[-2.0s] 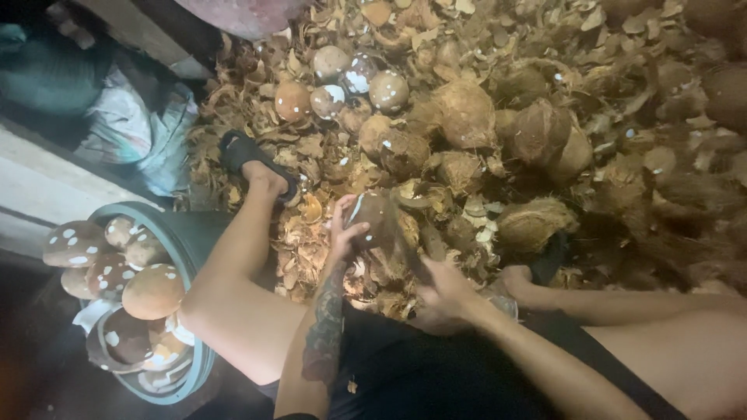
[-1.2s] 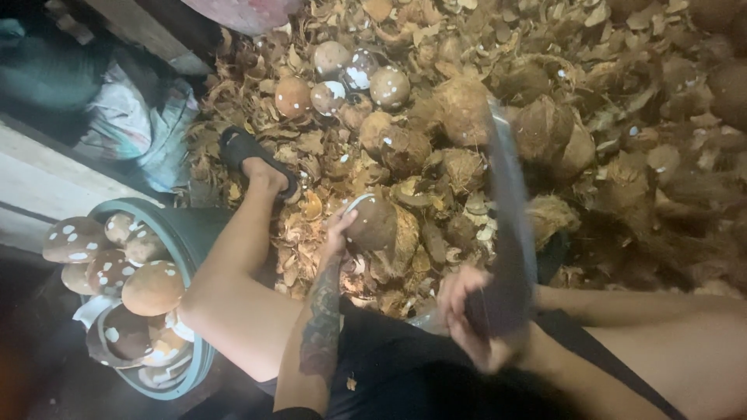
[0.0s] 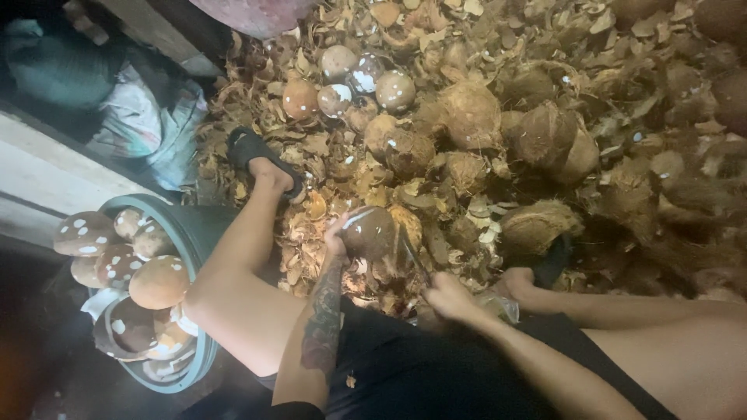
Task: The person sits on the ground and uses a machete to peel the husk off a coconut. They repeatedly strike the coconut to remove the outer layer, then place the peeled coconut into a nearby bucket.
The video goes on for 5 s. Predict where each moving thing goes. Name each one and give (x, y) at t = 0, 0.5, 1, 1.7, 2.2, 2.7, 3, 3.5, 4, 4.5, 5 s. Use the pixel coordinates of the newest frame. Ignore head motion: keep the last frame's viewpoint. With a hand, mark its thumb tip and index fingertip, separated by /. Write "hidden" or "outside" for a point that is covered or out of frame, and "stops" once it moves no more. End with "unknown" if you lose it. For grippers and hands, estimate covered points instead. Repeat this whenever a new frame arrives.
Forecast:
curved machete: (414, 257) (432, 235) (415, 248) (529, 322) (406, 247) (428, 258) (428, 227) (423, 232) (429, 253) (407, 256) (435, 245)
left hand: (348, 212)/(351, 217) (345, 212)/(356, 215) (350, 215)/(360, 208) (348, 217)/(355, 209) (350, 212)/(358, 214) (351, 213)/(353, 213) (351, 213)/(355, 215) (357, 218)/(361, 203) (366, 230)/(368, 199) (378, 232)/(382, 203) (382, 238)/(384, 206)
right hand: (421, 304)/(427, 306) (444, 321)/(443, 321) (417, 296)/(416, 288) (428, 311)/(433, 306) (406, 307)/(410, 306) (424, 291)/(432, 289) (420, 309)/(422, 303) (428, 288)/(428, 288) (443, 302)/(450, 306) (447, 301)/(447, 287) (456, 299)/(464, 298)

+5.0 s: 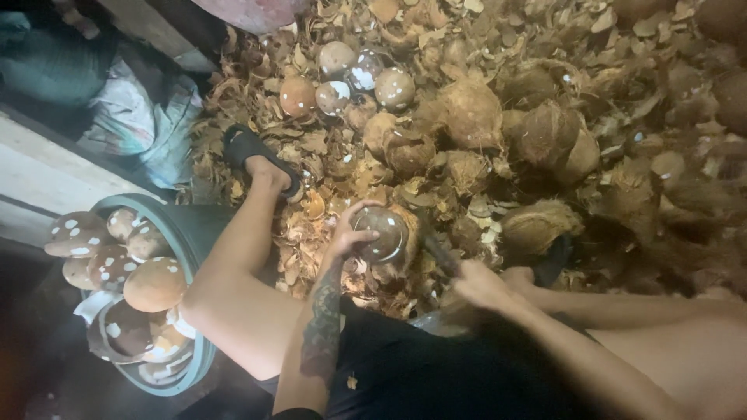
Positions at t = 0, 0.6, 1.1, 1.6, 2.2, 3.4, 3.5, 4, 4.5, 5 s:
curved machete: (435, 249) (432, 263) (426, 256) (538, 339) (492, 275) (431, 248) (431, 248) (521, 315) (426, 247) (419, 272)
peeled coconut with white cracks: (378, 234) (377, 241) (376, 234) (366, 232) (372, 229) (364, 238) (363, 241) (366, 230) stops
left hand: (383, 241)/(385, 210) (382, 235)/(382, 208) (377, 229)/(375, 204) (351, 208)/(358, 216) (361, 205)/(366, 208) (351, 213)/(351, 222) (357, 219)/(353, 217) (355, 228)/(348, 206) (360, 226)/(356, 205) (357, 229)/(354, 201)
right hand: (457, 303)/(464, 302) (441, 315)/(441, 310) (443, 317)/(442, 303) (425, 326)/(438, 327) (420, 299)/(428, 302) (429, 295)/(429, 289) (427, 296)/(428, 291) (451, 345)/(452, 334) (425, 298)/(430, 297) (419, 307)/(415, 310)

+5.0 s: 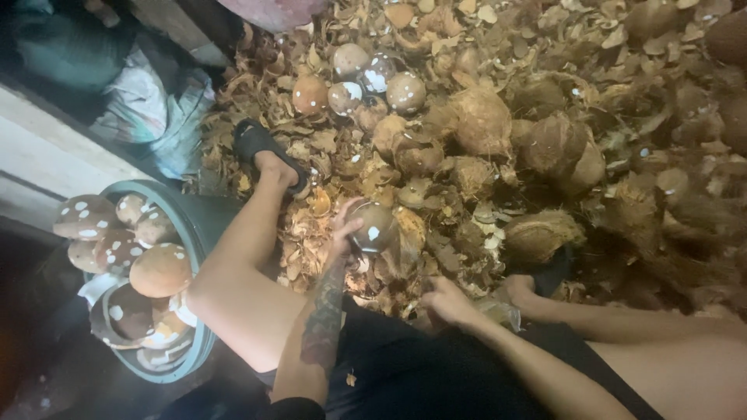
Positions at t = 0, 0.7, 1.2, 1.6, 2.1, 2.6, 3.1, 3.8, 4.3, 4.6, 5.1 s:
curved machete: (424, 266) (404, 251) (394, 241) (432, 232) (454, 280) (419, 246) (429, 242) (446, 189) (444, 175) stops
peeled coconut with white cracks: (372, 228) (369, 220) (376, 220) (376, 232) (377, 220) (372, 225) (369, 225) (366, 222) (350, 210) (352, 211) (354, 216)
white coconut flesh piece: hidden hidden hidden hidden hidden hidden hidden (397, 216) (412, 193) (443, 195) (375, 201)
left hand: (364, 220)/(362, 193) (376, 219)/(348, 200) (369, 206)/(355, 200) (357, 195)/(358, 212) (357, 193)/(361, 209) (356, 192)/(366, 209) (353, 196)/(366, 211) (352, 193)/(365, 209) (333, 189)/(361, 195) (330, 190)/(361, 191) (341, 189)/(373, 191)
right hand: (422, 300)/(418, 303) (411, 299)/(409, 298) (403, 302)/(402, 292) (439, 293)/(440, 283) (439, 323)/(438, 305) (423, 295)/(418, 283) (441, 291)/(447, 285) (440, 220)/(450, 211) (423, 192)/(419, 178) (452, 193)/(452, 186) (390, 208)/(385, 199)

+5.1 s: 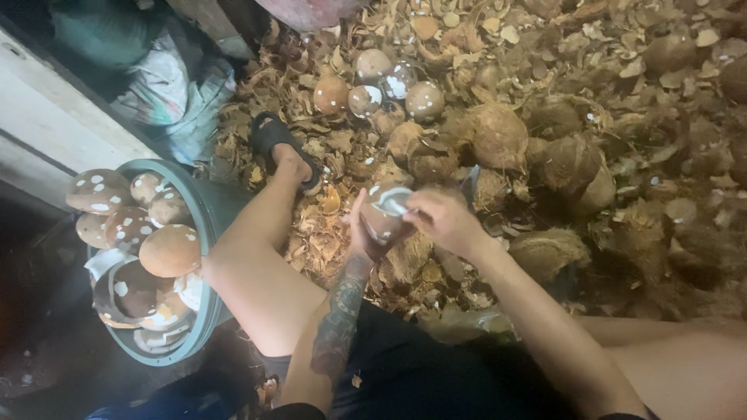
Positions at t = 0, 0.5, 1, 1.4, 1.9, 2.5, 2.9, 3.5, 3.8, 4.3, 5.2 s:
curved machete: (469, 189) (469, 189) (469, 189) (469, 189) (487, 189) (503, 190) (510, 190) (616, 150) (671, 145) (681, 137) (444, 197)
peeled coconut with white cracks: (386, 211) (383, 203) (419, 77) outside outside (360, 61) stops
hairy brown coconut: (433, 161) (433, 161) (433, 161) (433, 161) (433, 161) (433, 161) (433, 161) (458, 146) (443, 159) (430, 165) (395, 226)
left hand: (363, 188)/(391, 194) (372, 188)/(393, 195) (416, 101)/(428, 114) (431, 58)/(442, 73) (424, 81)/(429, 90) (414, 127)/(414, 129) (414, 158)/(412, 163) (444, 161)/(443, 153) (463, 160)/(432, 136) (452, 163)/(411, 140) (403, 200)/(415, 204)
right hand: (410, 211)/(405, 202) (388, 248)/(385, 188) (426, 126)/(457, 105) (455, 56)/(474, 10) (460, 64)/(476, 9) (543, 166)/(552, 154) (511, 259)/(527, 233) (616, 195)/(623, 189) (638, 185)/(618, 192) (640, 184)/(635, 185) (414, 235)/(428, 228)

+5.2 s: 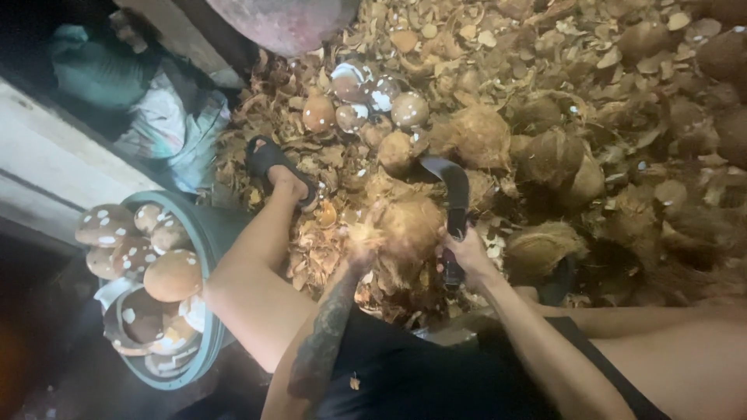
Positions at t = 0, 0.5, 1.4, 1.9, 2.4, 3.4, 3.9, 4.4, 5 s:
curved machete: (456, 198) (453, 198) (560, 184) (433, 226) (437, 238) (444, 247) (465, 208) (495, 197) (495, 197)
hairy brown coconut: (409, 228) (411, 240) (406, 223) (394, 210) (393, 211) (394, 220) (403, 208) (442, 208) (427, 223)
tuft of coconut husk fibre: hidden hidden hidden hidden hidden hidden hidden (446, 208) (457, 223)
left hand: (417, 202)/(428, 207) (397, 207)/(398, 212) (389, 211)/(389, 208) (388, 205)/(389, 206) (385, 204)/(387, 203) (389, 206)/(387, 202) (375, 207)/(380, 210) (414, 216)/(418, 203) (426, 234)/(451, 199)
right hand: (427, 236)/(441, 229) (432, 241)/(440, 222) (483, 271)/(487, 272) (440, 283)/(438, 284) (445, 292)/(450, 291) (448, 283)/(454, 289) (469, 254)/(479, 238) (449, 189)/(450, 188) (509, 157)/(471, 181)

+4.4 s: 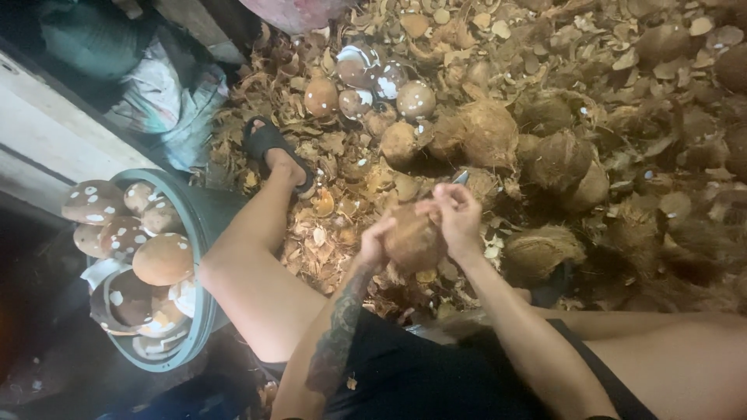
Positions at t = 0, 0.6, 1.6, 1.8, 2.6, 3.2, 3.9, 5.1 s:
curved machete: (460, 181) (460, 181) (460, 181) (460, 181) (454, 211) (497, 219) (544, 346) (471, 332)
hairy brown coconut: (413, 239) (412, 248) (433, 264) (413, 238) (386, 229) (379, 232) (384, 239) (387, 236)
tuft of coconut husk fibre: (431, 210) (441, 228) outside outside hidden hidden hidden hidden
left hand: (399, 218)/(404, 204) (411, 238)/(436, 200) (424, 261)/(432, 229) (409, 235)/(405, 204) (393, 243)/(375, 197) (365, 213)/(362, 209) stops
right hand: (433, 191)/(434, 189) (492, 158)/(453, 184) outside (739, 200)/outside (454, 261)/(468, 240) (458, 301)/(459, 296) (412, 325)/(411, 331) (430, 328)/(427, 305)

